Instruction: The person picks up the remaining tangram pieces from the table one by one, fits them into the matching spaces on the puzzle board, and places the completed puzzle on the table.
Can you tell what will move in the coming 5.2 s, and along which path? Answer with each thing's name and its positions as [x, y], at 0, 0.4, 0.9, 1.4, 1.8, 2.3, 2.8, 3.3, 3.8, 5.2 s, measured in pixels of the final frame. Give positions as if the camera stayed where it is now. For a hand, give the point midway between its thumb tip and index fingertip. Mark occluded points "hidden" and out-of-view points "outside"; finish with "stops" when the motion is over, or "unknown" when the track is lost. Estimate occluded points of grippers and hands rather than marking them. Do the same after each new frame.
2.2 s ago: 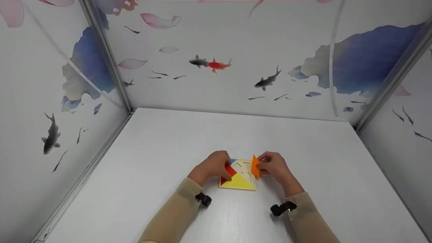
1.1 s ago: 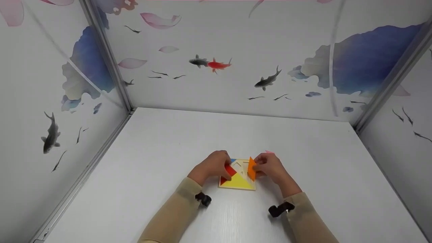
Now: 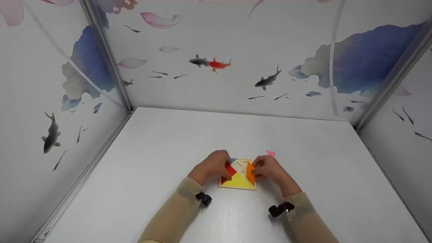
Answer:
right hand: [254, 170] [254, 171] [253, 171] [252, 172] [252, 172] [253, 173] [253, 173] [253, 173] [253, 173] [262, 166]

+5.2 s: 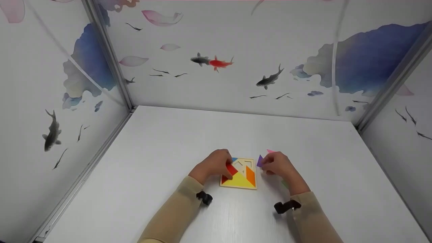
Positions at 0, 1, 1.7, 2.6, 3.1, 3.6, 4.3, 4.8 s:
green square tangram piece: [285, 184] [285, 184] [291, 184] [291, 182] [283, 185] [285, 186] [277, 182] [276, 181]
right hand: [264, 166] [287, 175] [288, 179] [288, 178] [290, 177] [283, 183] stops

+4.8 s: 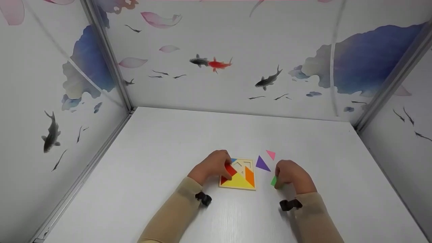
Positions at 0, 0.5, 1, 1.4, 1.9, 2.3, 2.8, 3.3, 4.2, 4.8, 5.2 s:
green square tangram piece: [275, 182] [276, 181] [274, 180] [273, 176] [271, 167] [270, 158] [263, 150] [252, 152] [245, 158] [241, 162] [239, 163]
right hand: [279, 182] [279, 180] [278, 175] [277, 171] [276, 163] [277, 155] [271, 149] [261, 151] [254, 157] [249, 160] [248, 162]

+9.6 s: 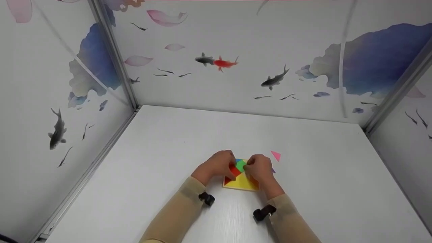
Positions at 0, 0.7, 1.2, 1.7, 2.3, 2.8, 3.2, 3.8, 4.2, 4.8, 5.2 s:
right hand: [249, 166] [250, 165] [250, 165] [250, 163] [251, 156] [271, 146] [282, 149] [280, 150] [279, 152] [279, 154] [279, 155]

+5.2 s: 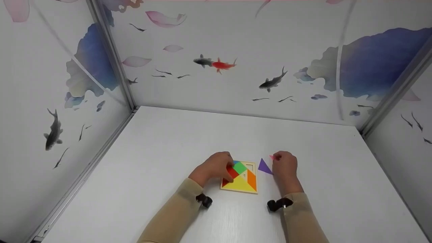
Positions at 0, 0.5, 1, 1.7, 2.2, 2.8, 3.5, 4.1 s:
small pink triangle tangram piece: [273, 157] [273, 159] [274, 161] [276, 161] [276, 160] [269, 156] [260, 159] [253, 161]
right hand: [277, 157] [278, 159] [279, 162] [280, 162] [279, 161] [273, 154] [263, 158] [257, 159]

